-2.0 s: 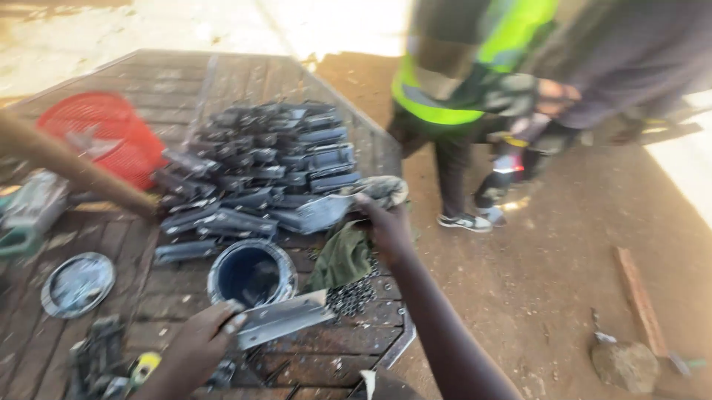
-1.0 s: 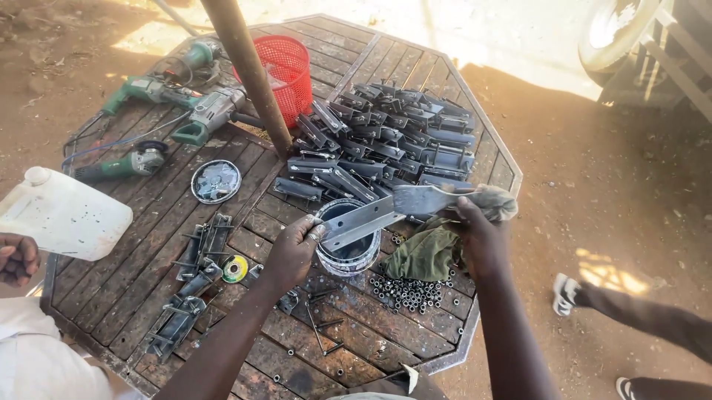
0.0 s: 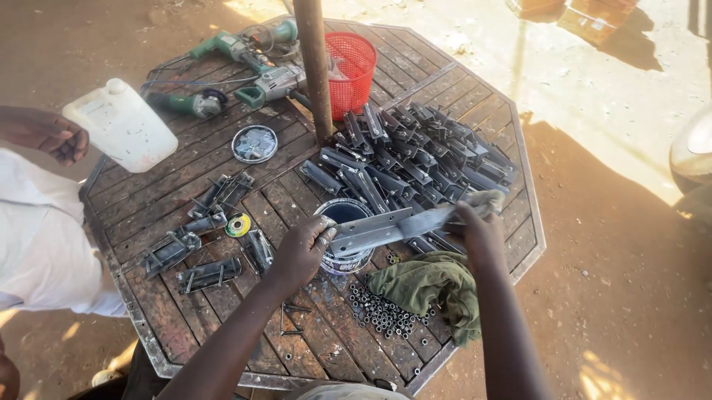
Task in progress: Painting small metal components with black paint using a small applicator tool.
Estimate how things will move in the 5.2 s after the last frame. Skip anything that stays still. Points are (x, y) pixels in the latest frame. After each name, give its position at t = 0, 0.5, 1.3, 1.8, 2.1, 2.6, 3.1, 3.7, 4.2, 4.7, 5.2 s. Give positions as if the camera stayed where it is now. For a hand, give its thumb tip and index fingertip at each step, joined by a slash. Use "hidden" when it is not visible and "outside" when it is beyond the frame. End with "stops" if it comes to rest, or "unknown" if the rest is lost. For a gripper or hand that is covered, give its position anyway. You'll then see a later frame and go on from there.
grey metal angle bracket with holes: (372, 232) (378, 226) (377, 227) (378, 223) (372, 227) (368, 225) (360, 227) (359, 225) (321, 231) (298, 229) (288, 222)
paintbrush with rag-wrapped handle: (451, 213) (420, 211) (413, 212) (411, 209) (458, 197) (414, 202) (463, 198) (422, 213) (404, 207) (396, 206) (345, 212)
left hand: (329, 229)/(336, 229) (344, 228)/(349, 233) (343, 223)/(348, 233) (345, 223)/(344, 238) (337, 226)/(340, 236) (337, 227)/(342, 230) (325, 231)/(330, 233) (331, 235)/(335, 241) (285, 242)/(294, 242) (254, 234)/(266, 238) (249, 231)/(255, 242)
right hand: (458, 205)/(460, 209) (424, 206)/(425, 209) (412, 207)/(411, 209) (417, 205)/(419, 208) (466, 192)/(465, 194) (422, 195)/(421, 199) (470, 193)/(469, 195) (426, 208)/(427, 211) (410, 203)/(411, 203) (401, 211)/(405, 204) (341, 233)/(340, 213)

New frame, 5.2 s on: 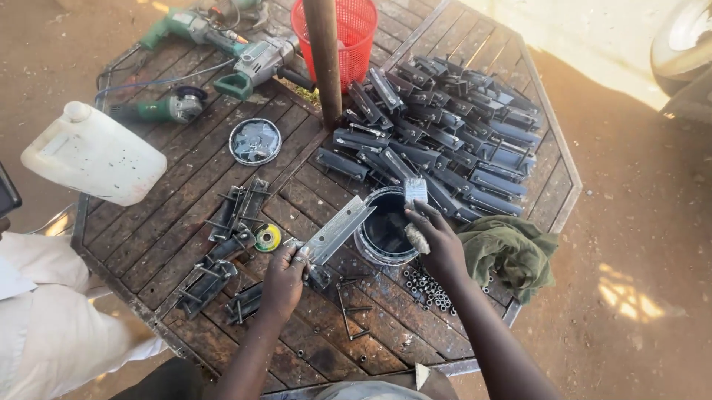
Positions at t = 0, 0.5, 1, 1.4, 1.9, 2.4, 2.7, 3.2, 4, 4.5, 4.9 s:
grey metal angle bracket with holes: (338, 230) (313, 230) (293, 229) (286, 236) (303, 229) (342, 217) (348, 217) (342, 198) (323, 214) stops
paintbrush with rag-wrapped handle: (417, 213) (413, 219) (401, 219) (401, 219) (408, 215) (388, 189) (411, 182) (438, 193) (425, 214) stops
two-pronged metal U-bolt: (350, 290) (350, 290) (350, 290) (350, 290) (350, 290) (350, 290) (350, 290) (350, 290) (350, 290) (350, 290) (355, 274)
left hand: (300, 251)/(309, 261) (289, 258)/(291, 266) (294, 263)/(291, 267) (287, 274)/(284, 276) (299, 268)/(296, 271) (325, 250)/(317, 256) (331, 239)/(322, 250) (330, 238)/(323, 241) (320, 248)/(311, 251) stops
right hand: (409, 233)/(405, 212) (432, 265)/(413, 225) (343, 290)/(343, 286) (370, 255)/(371, 247) (434, 238)/(414, 220) (409, 186)/(400, 183) (428, 180)/(420, 180) (447, 211)/(454, 205) (355, 310)/(359, 315) (359, 312)/(364, 306) (337, 296)/(341, 304)

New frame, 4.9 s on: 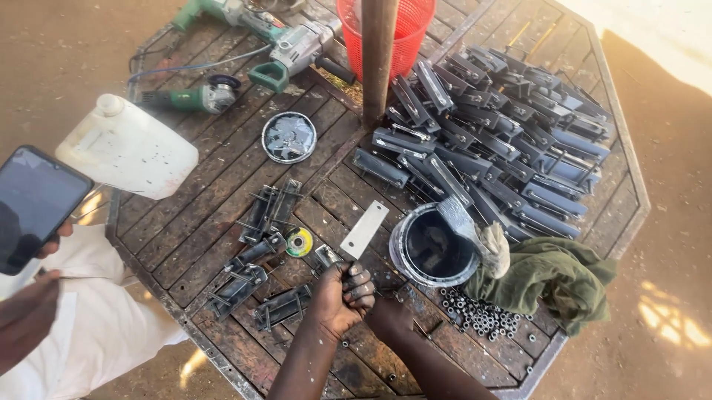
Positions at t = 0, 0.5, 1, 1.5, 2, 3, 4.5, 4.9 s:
grey metal angle bracket with holes: (364, 230) (366, 225) (341, 248) (338, 256) (348, 246) (364, 245) (410, 240) (394, 238)
paintbrush with rag-wrapped handle: (476, 236) (476, 236) (476, 236) (476, 236) (476, 236) (477, 241) (529, 205) (469, 243)
two-pronged metal U-bolt: (389, 289) (389, 298) (399, 308) (402, 295) (406, 252) (404, 298) stops
left hand: (356, 270)/(348, 276) (361, 267)/(349, 274) (332, 276)/(328, 270) (338, 288)/(332, 298) (348, 284)/(342, 297) (363, 284)/(355, 294) (400, 282)/(390, 298) (391, 279)/(379, 292)
right hand: (370, 312)/(373, 320) (390, 311)/(395, 314) (396, 328)/(399, 330) (415, 291)/(403, 300) (427, 249)/(426, 261) (484, 261)/(476, 281) (535, 223)/(536, 213) (479, 281)/(473, 254)

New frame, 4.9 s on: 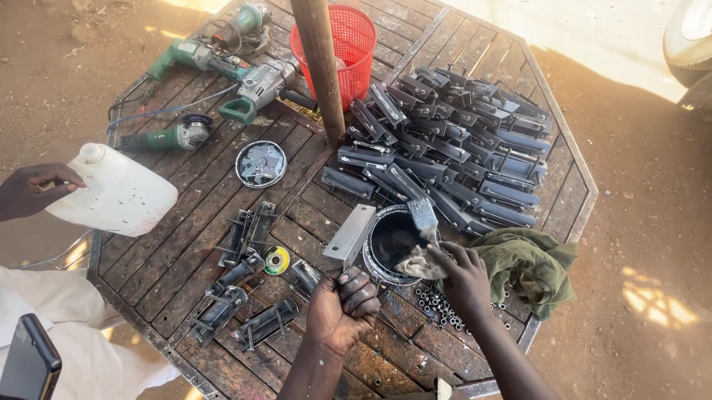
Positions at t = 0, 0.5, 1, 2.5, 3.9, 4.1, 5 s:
grey metal angle bracket with holes: (349, 234) (345, 240) (330, 245) (341, 267) (352, 273) (352, 273) (391, 273)
two-pronged metal U-bolt: (374, 295) (374, 295) (373, 296) (395, 278) (402, 297) (401, 294) (414, 309)
left hand: (350, 272)/(340, 284) (344, 278)/(336, 287) (328, 281)/(323, 292) (340, 301)/(333, 322) (351, 314)/(342, 332) (353, 317)/(344, 332) (372, 315)/(364, 340)
right hand: (441, 270)/(431, 246) (470, 286)/(470, 290) (393, 321)/(394, 313) (413, 258)/(412, 269) (417, 276)/(415, 285) (419, 272)/(414, 281) (427, 290)/(411, 278)

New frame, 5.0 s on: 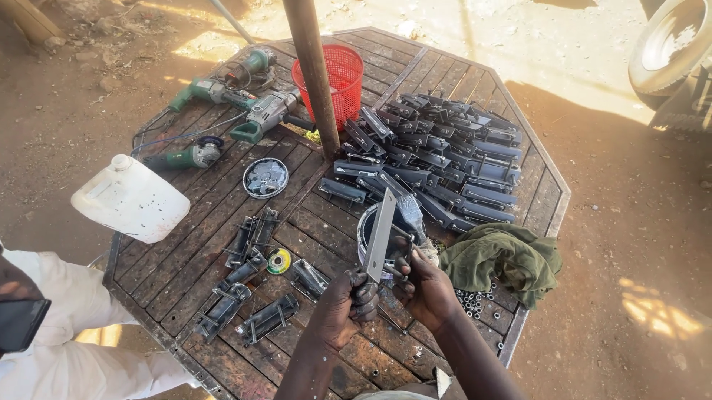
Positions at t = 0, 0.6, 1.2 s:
grey metal angle bracket with holes: (379, 236) (390, 249) (373, 258)
two-pronged metal U-bolt: (397, 253) (378, 247) (363, 258)
left hand: (365, 273)/(358, 293) (376, 287)/(368, 301) (361, 290)/(351, 309)
right hand: (412, 253)/(397, 243) (399, 261)/(397, 246) (429, 238)/(421, 237)

